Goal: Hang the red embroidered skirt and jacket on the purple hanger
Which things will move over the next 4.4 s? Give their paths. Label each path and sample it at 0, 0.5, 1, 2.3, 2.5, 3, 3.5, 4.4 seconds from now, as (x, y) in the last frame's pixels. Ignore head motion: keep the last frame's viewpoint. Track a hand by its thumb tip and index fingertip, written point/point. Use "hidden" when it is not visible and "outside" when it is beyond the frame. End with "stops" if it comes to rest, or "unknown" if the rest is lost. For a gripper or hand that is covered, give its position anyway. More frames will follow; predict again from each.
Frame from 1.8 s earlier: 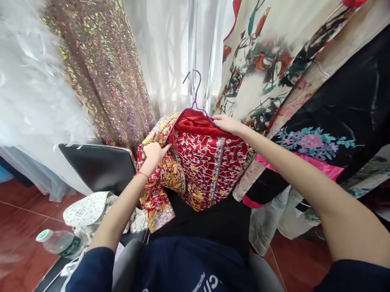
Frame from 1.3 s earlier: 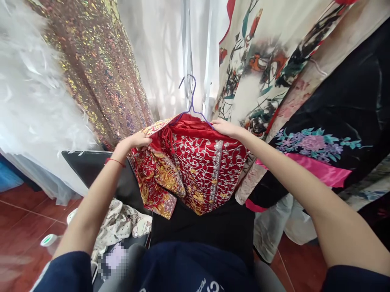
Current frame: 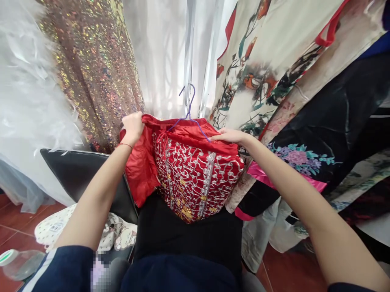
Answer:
red and gold embroidered jacket: (143, 161) (143, 161) (187, 132) (204, 159) (199, 160) (188, 165) (186, 159) (195, 158)
red embroidered skirt: (196, 174) (195, 174) (192, 183) stops
purple hanger: (189, 115) (189, 116) (189, 111) (190, 103) (190, 102) (190, 115) stops
left hand: (141, 119)/(141, 119) (152, 139)/(146, 132) (170, 143)/(166, 138) (201, 125)/(196, 120) (199, 124)/(194, 120) (196, 129)/(201, 123) (199, 194)/(189, 185) (173, 178)/(174, 179)
right hand: (206, 142)/(215, 145) (223, 147)/(220, 148) (229, 159)/(230, 150) (212, 185)/(209, 189) (199, 182)/(197, 190) (194, 184)/(195, 182) (228, 158)/(232, 148) (244, 183)/(247, 185)

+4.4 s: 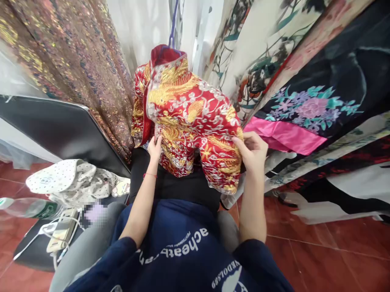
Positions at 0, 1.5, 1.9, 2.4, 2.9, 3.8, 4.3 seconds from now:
red and gold embroidered jacket: (183, 114) (169, 118) (151, 111) (172, 118) (177, 114) stops
left hand: (160, 137)/(161, 139) (134, 137)/(130, 142) (145, 147)/(139, 154) (178, 145)/(177, 144) (163, 158)/(169, 158) (172, 165)/(170, 164) (171, 162)/(167, 164)
right hand: (233, 138)/(236, 141) (135, 71)/(143, 81) (156, 40)/(165, 53) (180, 101)/(182, 95) (185, 160)/(183, 161) (178, 165)/(176, 165) (173, 164)/(172, 165)

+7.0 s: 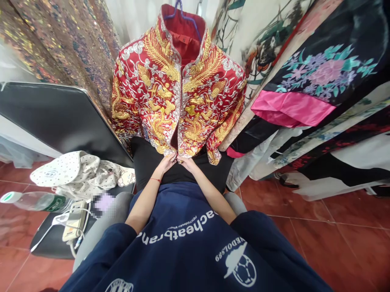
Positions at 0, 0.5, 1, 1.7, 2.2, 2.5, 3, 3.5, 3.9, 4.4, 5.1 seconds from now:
red and gold embroidered jacket: (179, 93) (180, 95) (181, 95) (180, 93) (180, 93) (180, 93) (181, 96) (176, 99) (176, 100) (174, 102) (175, 104)
left hand: (177, 153)/(175, 153) (177, 154)/(176, 153) (177, 154)/(176, 151) (176, 155)/(174, 154) (175, 155)/(175, 155) (176, 157)/(176, 156) (176, 156)/(174, 157) (176, 137)/(175, 138) (177, 131)/(175, 128) (175, 127)/(173, 129) (146, 55)/(139, 46)
right hand: (179, 153)/(176, 152) (177, 153)/(179, 152) (176, 153)/(180, 149) (175, 156)/(177, 162) (175, 155)/(175, 159) (175, 154)/(175, 157) (178, 129)/(177, 134) (173, 130)/(174, 136) (172, 112)/(174, 120) (173, 68)/(169, 79) (217, 72)/(224, 64)

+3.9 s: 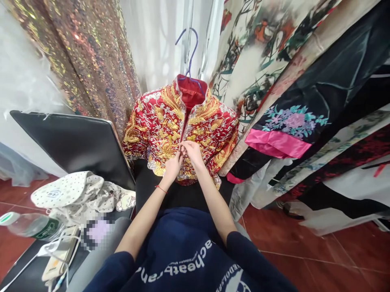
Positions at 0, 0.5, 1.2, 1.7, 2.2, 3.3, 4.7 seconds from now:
red and gold embroidered jacket: (183, 130) (181, 131) (183, 134) (183, 128) (183, 136) stops
left hand: (182, 156)/(179, 153) (180, 152)/(178, 153) (164, 99)/(158, 93) (141, 77)/(144, 83) (148, 97)/(148, 98) (139, 97)/(136, 111) (174, 104)/(160, 105)
right hand: (180, 140)/(181, 147) (183, 109)/(179, 116) (217, 113)/(222, 108) (230, 94)/(226, 97) (222, 108)/(222, 117) (226, 108)/(230, 118) (185, 114)/(183, 115)

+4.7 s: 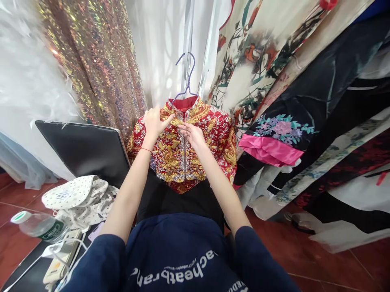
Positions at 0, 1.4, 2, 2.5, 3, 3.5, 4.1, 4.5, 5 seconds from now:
red and gold embroidered jacket: (183, 143) (182, 143) (183, 142) (183, 143) (182, 144) (182, 144) (183, 146) (186, 146) (194, 146)
left hand: (175, 115)/(163, 115) (175, 116)/(163, 115) (175, 116)/(163, 115) (166, 110)/(162, 115) (160, 105)/(160, 114) (174, 113)/(162, 112) (157, 121)/(152, 105) (138, 94)/(137, 95) (148, 94)/(135, 91)
right hand: (185, 123)/(183, 124) (182, 148)/(181, 153) (180, 175)/(184, 174) (178, 177)/(182, 175) (179, 178)/(182, 177) (198, 110)/(205, 104) (196, 115)/(202, 115) (194, 116)/(200, 116) (197, 113)/(202, 119)

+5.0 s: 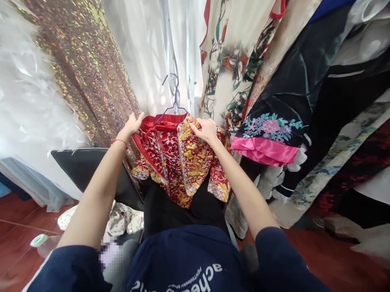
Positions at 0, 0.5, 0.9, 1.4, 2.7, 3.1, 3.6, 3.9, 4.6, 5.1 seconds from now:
red and gold embroidered jacket: (192, 156) (200, 158) (214, 156) (188, 171) (149, 193) (130, 213) (137, 220) (143, 215) (161, 150) (112, 152)
red embroidered skirt: (172, 161) (164, 164) (168, 163) (160, 152) stops
left hand: (143, 114)/(133, 113) (159, 126)/(156, 129) (161, 129)/(152, 128) (168, 155)/(166, 148) (125, 172)/(135, 164) (117, 183)/(126, 184) (123, 198)/(129, 190) (126, 187)/(122, 194) (142, 151)/(140, 152) (77, 134)/(81, 129)
right hand: (189, 124)/(196, 128) (196, 125)/(200, 130) (224, 106)/(231, 115) (197, 148)/(198, 159) (170, 181)/(189, 182) (142, 237)/(137, 238) (136, 207)/(148, 199) (143, 198)/(156, 187) (157, 107)/(164, 89) (129, 156)/(118, 149)

